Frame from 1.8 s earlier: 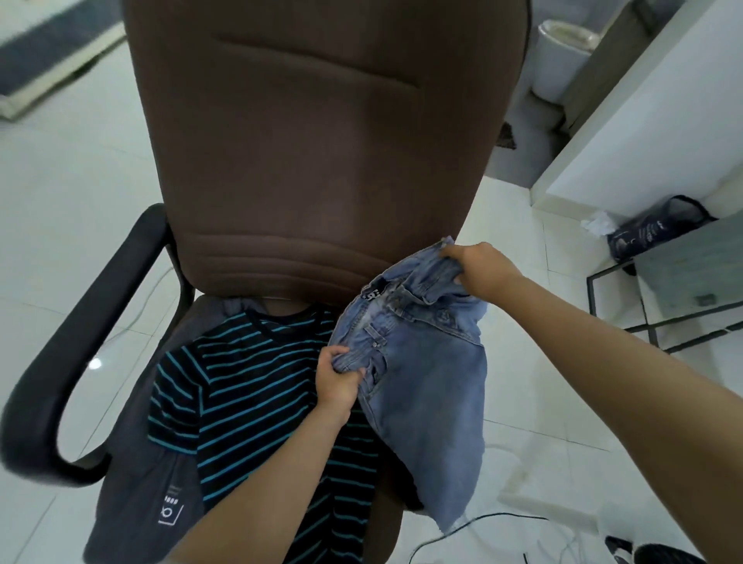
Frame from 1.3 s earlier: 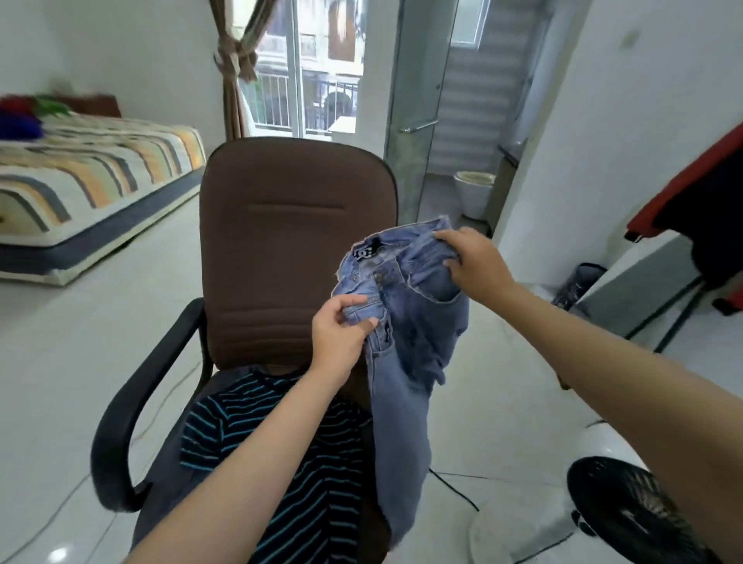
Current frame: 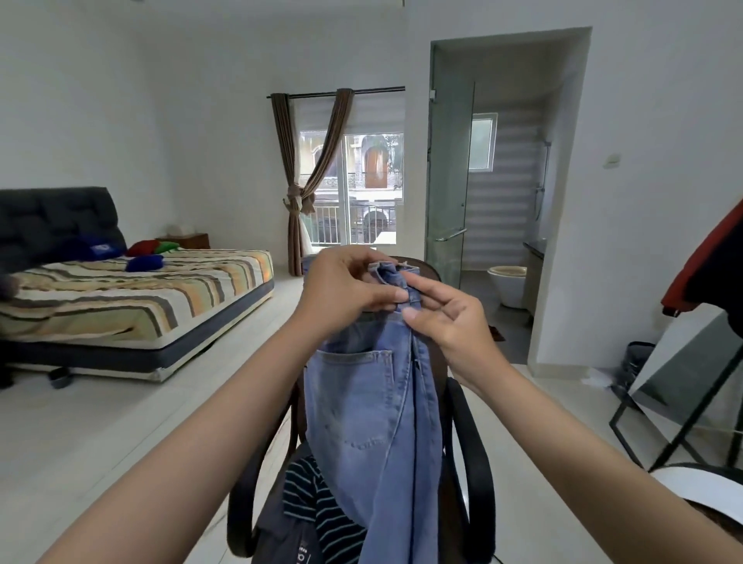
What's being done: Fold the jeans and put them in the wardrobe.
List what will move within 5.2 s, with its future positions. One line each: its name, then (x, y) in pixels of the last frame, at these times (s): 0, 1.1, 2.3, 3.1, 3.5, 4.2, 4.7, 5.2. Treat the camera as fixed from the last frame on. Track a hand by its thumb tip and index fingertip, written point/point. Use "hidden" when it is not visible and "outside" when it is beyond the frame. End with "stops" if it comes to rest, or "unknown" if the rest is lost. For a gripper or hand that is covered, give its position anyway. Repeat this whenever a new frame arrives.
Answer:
blue jeans: (377, 419) (356, 383) (321, 390) (353, 387) (339, 410) (325, 430) (345, 413) (348, 430)
left hand: (405, 298)/(396, 270) (289, 335)/(291, 285) (263, 239)/(277, 218) (303, 332)/(295, 289) (275, 309)/(264, 283) (257, 341)/(256, 292) (285, 324)/(287, 279) (298, 327)/(295, 257)
right hand: (397, 316)/(401, 275) (405, 222)/(390, 191) (382, 311)/(367, 294) (417, 284)/(430, 267) (393, 333)/(417, 287) (340, 327)/(360, 279) (398, 310)/(395, 278) (401, 328)/(430, 268)

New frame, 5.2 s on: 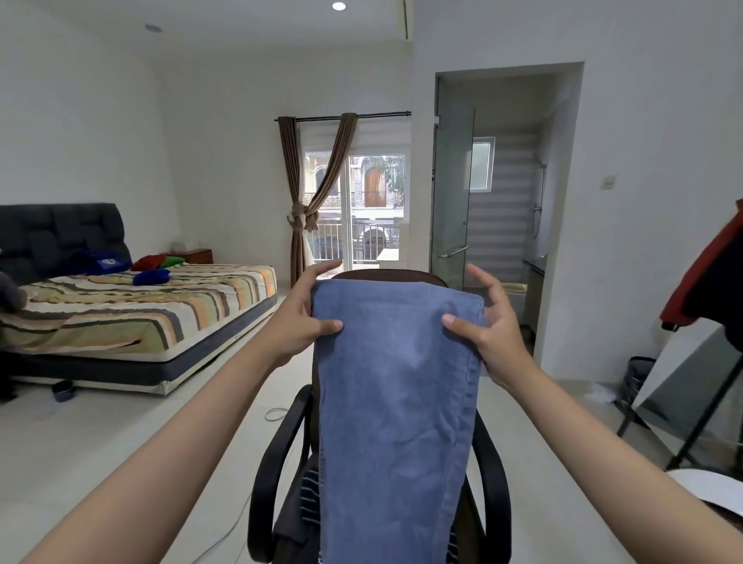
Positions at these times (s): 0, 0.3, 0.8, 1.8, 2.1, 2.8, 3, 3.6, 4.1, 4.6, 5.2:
blue jeans: (395, 413) (390, 408) (424, 406) (366, 419) (397, 410) (391, 379) (379, 379) (387, 380) (385, 392) (391, 371) (415, 359)
left hand: (347, 323)/(346, 261) (356, 319)/(337, 259) (366, 313)/(343, 273) (342, 320)/(341, 263) (321, 310)/(327, 270) (332, 275)/(327, 223) (332, 284)/(330, 228) (328, 296)/(327, 259) (345, 275)/(339, 244) (328, 262)/(322, 228) (322, 293)/(271, 246)
right hand: (440, 323)/(463, 272) (444, 330)/(461, 287) (451, 304)/(466, 249) (427, 339)/(448, 297) (440, 285)/(439, 271) (443, 252)/(461, 227) (440, 270)/(459, 234) (427, 280)/(435, 253) (452, 263)/(462, 249) (449, 280)/(457, 246) (438, 230)/(432, 203)

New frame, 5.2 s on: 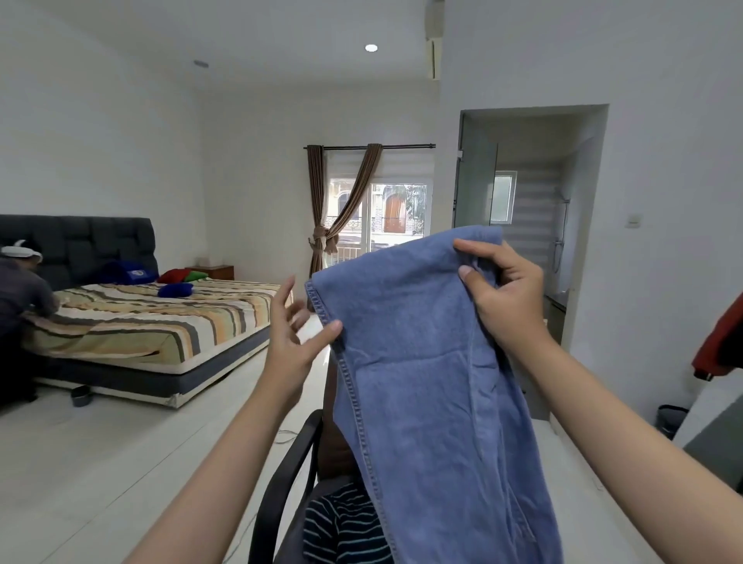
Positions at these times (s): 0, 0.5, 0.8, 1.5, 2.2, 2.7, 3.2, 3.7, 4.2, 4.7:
blue jeans: (435, 395) (456, 392) (476, 394) (434, 414) (394, 442) (369, 456) (423, 457) (435, 458) (442, 474) (430, 472)
left hand: (347, 323)/(300, 274) (383, 388)/(386, 357) (410, 386)/(410, 355) (404, 378)/(416, 322) (377, 350)/(386, 299) (349, 347)/(362, 304) (345, 378)/(356, 339) (381, 363)/(367, 323) (382, 377)/(368, 380) (365, 378)/(350, 389)
right hand: (463, 268)/(459, 242) (475, 261)/(474, 235) (495, 261)/(496, 237) (536, 308)/(571, 299) (464, 452)/(521, 385) (418, 445)/(428, 386) (476, 411)/(460, 352) (479, 397)/(467, 356) (488, 396)/(482, 362) (486, 408)/(486, 376)

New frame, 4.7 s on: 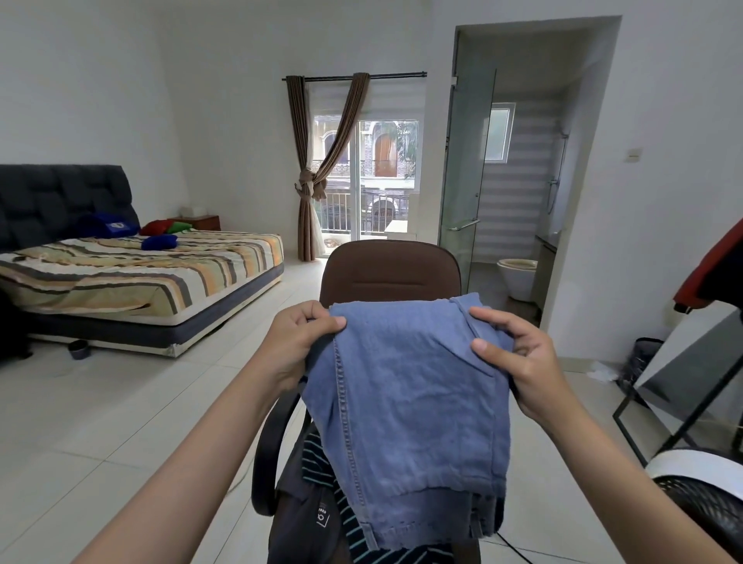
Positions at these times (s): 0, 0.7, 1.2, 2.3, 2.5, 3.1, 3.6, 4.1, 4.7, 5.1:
blue jeans: (412, 407) (419, 394) (430, 397) (396, 426) (365, 399) (374, 391) (357, 393) (325, 406) (377, 432) (374, 466)
left hand: (347, 319)/(330, 331) (345, 315)/(335, 314) (355, 362)/(359, 322) (330, 339)/(320, 301) (312, 302)/(303, 267) (303, 308)/(277, 258) (323, 323)/(315, 281) (275, 328)/(267, 284) (266, 350)/(268, 313) (337, 416)/(341, 394)
right hand: (469, 344)/(471, 313) (470, 317)/(477, 294) (480, 294)/(485, 267) (464, 327)/(487, 278) (435, 372)/(462, 297) (445, 334)/(468, 281) (453, 383)/(496, 309) (404, 378)/(426, 303) (402, 359)/(403, 331) (399, 395)/(397, 367)

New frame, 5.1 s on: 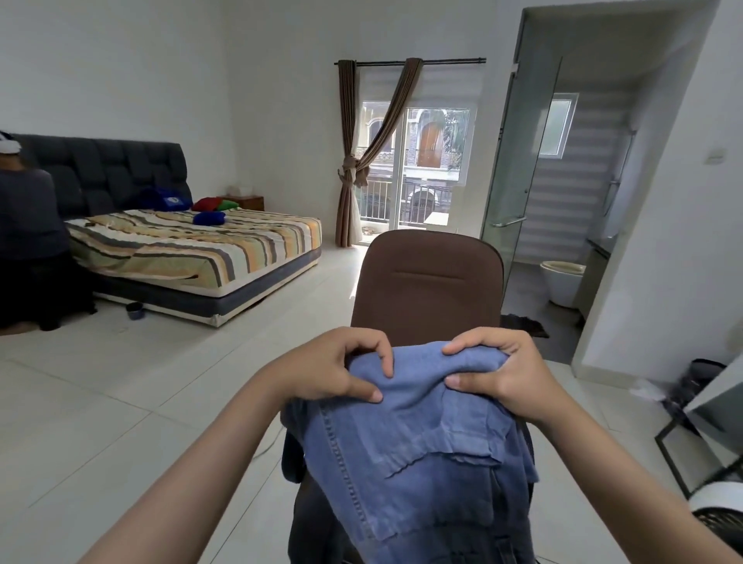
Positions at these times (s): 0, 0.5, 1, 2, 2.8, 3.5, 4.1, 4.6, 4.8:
blue jeans: (418, 448) (320, 460) (203, 562) outside outside hidden hidden hidden hidden
left hand: (382, 395)/(389, 374) (309, 422)/(336, 420) (185, 520)/(216, 512) outside unknown
right hand: (447, 382)/(449, 354) (410, 384)/(400, 411) (282, 484)/(273, 446) (5, 541)/outside outside unknown

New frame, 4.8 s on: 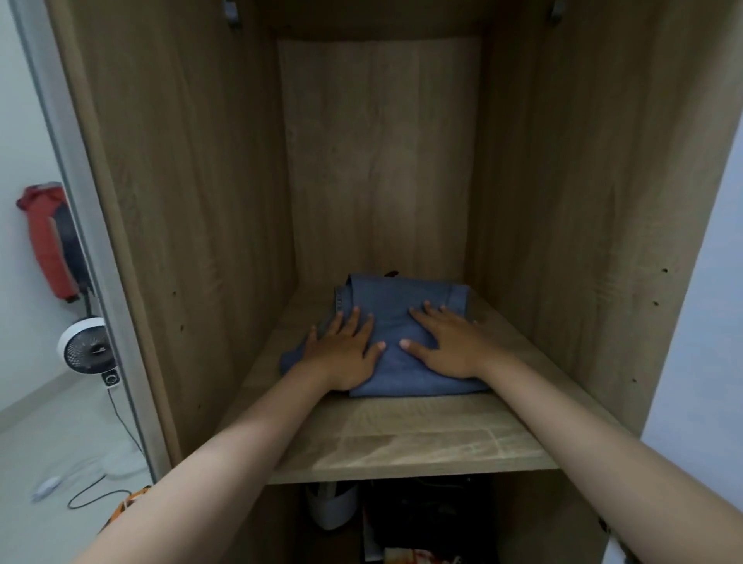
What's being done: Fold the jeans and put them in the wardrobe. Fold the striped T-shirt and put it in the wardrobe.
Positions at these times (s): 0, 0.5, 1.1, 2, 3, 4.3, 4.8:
blue jeans: (392, 335) (382, 309) (378, 299) (218, 415) hidden hidden hidden
left hand: (384, 340)/(372, 311) (379, 315)/(367, 293) (365, 320)/(358, 319) unknown
right hand: (401, 337)/(409, 303) (393, 316)/(400, 289) (397, 313)/(406, 295) unknown

